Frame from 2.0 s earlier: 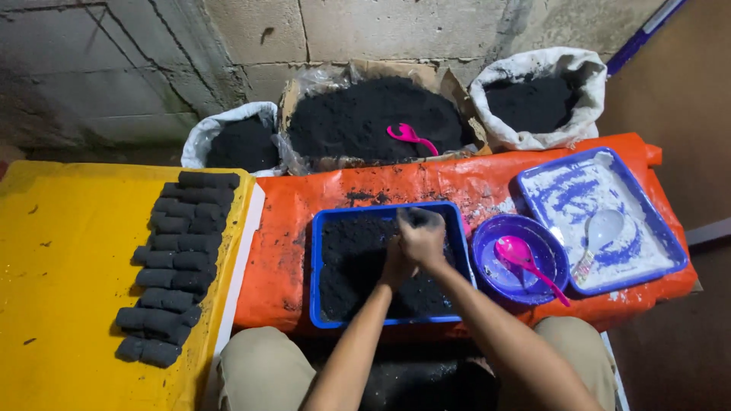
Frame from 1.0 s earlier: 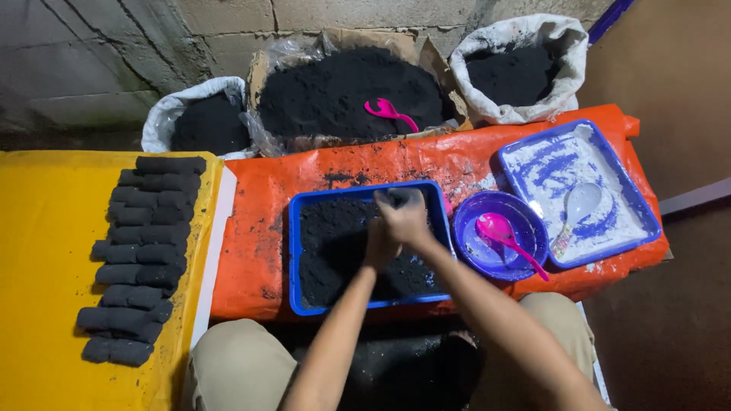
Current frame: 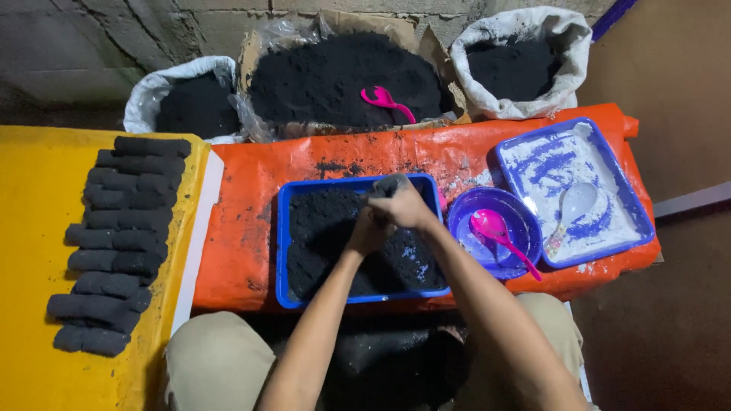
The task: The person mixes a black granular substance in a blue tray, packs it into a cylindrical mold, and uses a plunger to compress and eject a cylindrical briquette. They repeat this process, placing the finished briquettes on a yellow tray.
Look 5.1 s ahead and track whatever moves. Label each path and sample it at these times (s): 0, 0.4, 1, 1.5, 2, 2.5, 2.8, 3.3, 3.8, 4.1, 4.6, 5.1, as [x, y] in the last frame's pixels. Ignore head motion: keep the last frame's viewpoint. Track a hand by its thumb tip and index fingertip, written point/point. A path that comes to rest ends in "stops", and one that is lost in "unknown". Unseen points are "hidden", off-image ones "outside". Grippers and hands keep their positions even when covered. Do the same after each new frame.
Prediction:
metal tube mold: [380, 217] [382, 206] [379, 210] hidden hidden hidden [388, 209] [385, 211] [382, 212] [380, 213] [385, 212] [360, 213]
dark plunger rod: [387, 188] [391, 178] [382, 183] [386, 179] [391, 186] [396, 184] [393, 181] [394, 181] [400, 190] [392, 191] [403, 182] [411, 233]
left hand: [399, 223]/[397, 221] [398, 214]/[389, 215] [379, 202]/[378, 209] [392, 212]/[391, 221] [428, 225]/[413, 217] [401, 216]/[394, 218] [398, 219]/[391, 217] [394, 217]/[390, 219] [395, 220]/[392, 224] [389, 220]/[392, 223] [396, 216]/[391, 219] [377, 214]/[383, 209]
right hand: [363, 200]/[379, 209] [368, 185]/[380, 194] [359, 196]/[371, 202] [359, 178]/[372, 192] [371, 178]/[374, 198] [375, 172]/[378, 198] [370, 191]/[384, 200] [370, 182]/[380, 196] [382, 182]/[383, 202] [367, 201]/[381, 210] [379, 185]/[386, 197] [414, 248]/[412, 221]

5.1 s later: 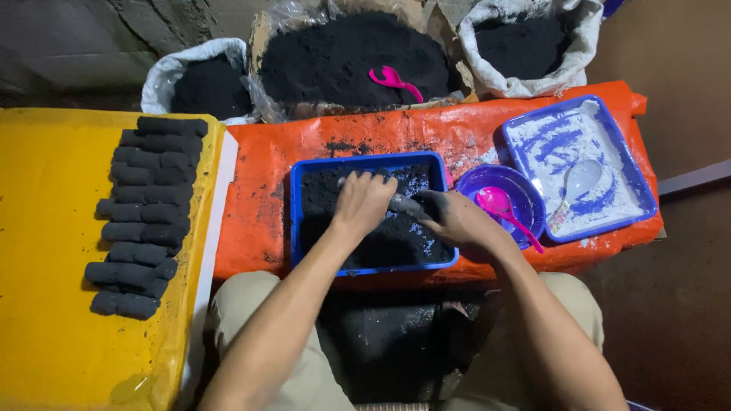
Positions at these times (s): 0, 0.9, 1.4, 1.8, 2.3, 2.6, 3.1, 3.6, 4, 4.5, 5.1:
metal tube mold: [368, 192] [360, 184] [375, 193] [382, 199] [380, 195] [380, 201] [378, 212] [380, 210] [387, 211] [389, 198] [392, 201]
dark plunger rod: [416, 209] [407, 187] [413, 193] [418, 198] [415, 196] [415, 202] [408, 209] [404, 208] [413, 208] [418, 199] [420, 202]
black cylindrical briquette: hidden hidden [336, 194] [341, 198] [339, 196] [340, 200] [341, 213] [340, 215] [341, 219] [332, 217] [333, 216]
left hand: [384, 192]/[389, 188] [374, 176]/[379, 178] [388, 183]/[391, 190] [394, 189]/[395, 199] [390, 186]/[393, 195] [392, 193]/[393, 201] [389, 206]/[391, 207] [385, 211]/[386, 210] [398, 217]/[401, 199] [324, 226]/[330, 193] [335, 228]/[336, 206]
right hand: [418, 222]/[417, 198] [409, 198]/[413, 188] [411, 203]/[416, 197] [410, 217]/[413, 195] [408, 212]/[416, 203] [404, 218]/[414, 210] [405, 227]/[411, 217] [404, 213]/[409, 211] [406, 220]/[415, 213] [422, 202]/[426, 199] [426, 197]/[426, 202]

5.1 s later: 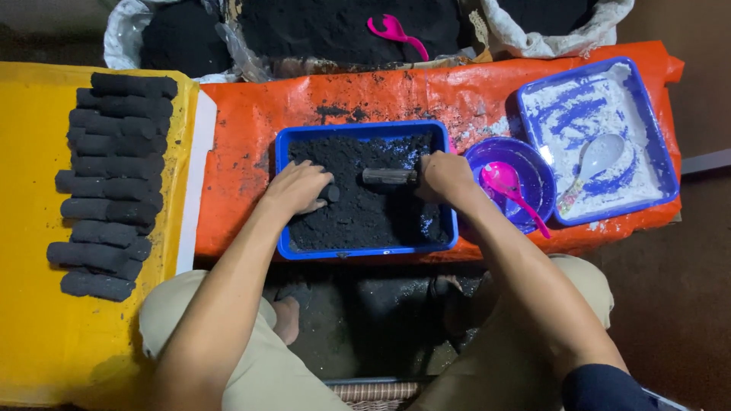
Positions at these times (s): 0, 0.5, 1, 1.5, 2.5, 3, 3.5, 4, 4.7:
black cylindrical briquette: [323, 191] [321, 172] [309, 153] [256, 130] [98, 98] hidden hidden hidden hidden
left hand: [325, 204]/[327, 179] [331, 187]/[324, 171] [335, 165]/[325, 154] [278, 151]/[265, 133] [108, 108]/[92, 78] [122, 104]/[117, 76] [127, 107]/[111, 73] [125, 104]/[120, 72] [128, 110]/[111, 62]
right hand: [426, 174]/[426, 179] [425, 174]/[427, 175] [426, 173]/[426, 178] [427, 173]/[424, 182] [419, 195]/[430, 181] [417, 194]/[430, 183] stops

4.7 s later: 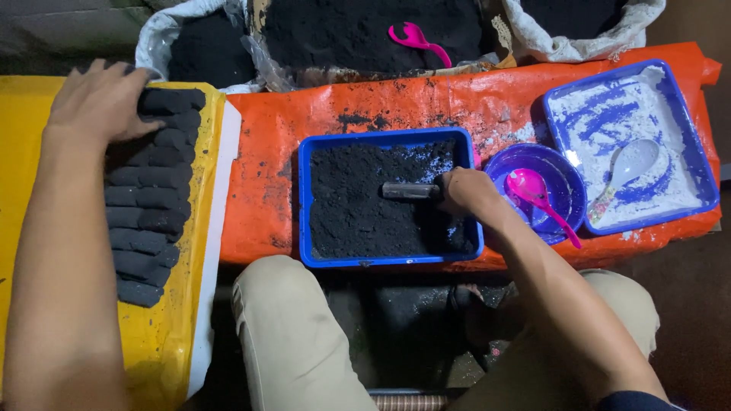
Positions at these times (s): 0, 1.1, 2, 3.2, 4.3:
metal tube mold: [409, 191] [378, 176] [351, 170] [358, 179] [337, 162]
dark plunger rod: [440, 192] [433, 164] [426, 169] [427, 194] [394, 184]
left hand: [160, 125]/[146, 79] [369, 195]/[369, 174] [338, 184]/[337, 170] [344, 191]/[360, 173] [341, 177]/[331, 158]
right hand: [437, 201]/[451, 189] [444, 170]/[438, 152] [453, 183]/[453, 144] [440, 209]/[434, 196] [399, 221]/[409, 203]

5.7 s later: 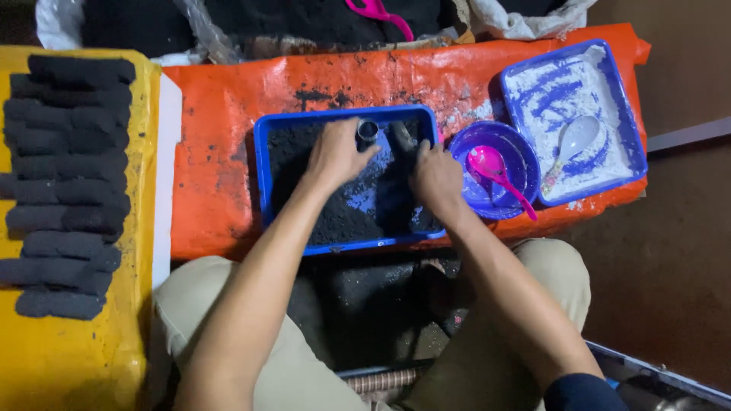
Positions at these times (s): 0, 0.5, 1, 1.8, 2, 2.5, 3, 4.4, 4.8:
metal tube mold: [367, 135] [380, 154] [381, 150] stops
left hand: [375, 150]/[366, 131] [377, 167]/[332, 137] [347, 183]/[334, 161] [305, 173]/[306, 157] [325, 161]/[311, 162] [307, 171]/[308, 148] [351, 173]/[342, 145] [335, 168]/[315, 145] [323, 173]/[314, 153]
right hand: [419, 174]/[427, 153] [374, 170]/[381, 154] [377, 169]/[385, 150] stops

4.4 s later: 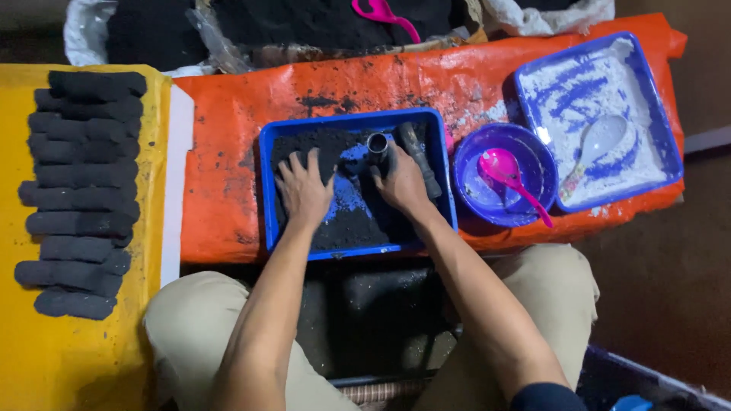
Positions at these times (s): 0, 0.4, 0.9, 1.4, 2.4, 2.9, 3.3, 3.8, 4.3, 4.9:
left hand: [334, 172]/[314, 150] [321, 178]/[313, 157] [312, 172]/[301, 168] [295, 175]/[298, 152] [317, 191]/[304, 204] [342, 211]/[300, 172] [355, 181]/[326, 131] [329, 178]/[324, 145] [308, 175]/[300, 145] [322, 169]/[314, 145]

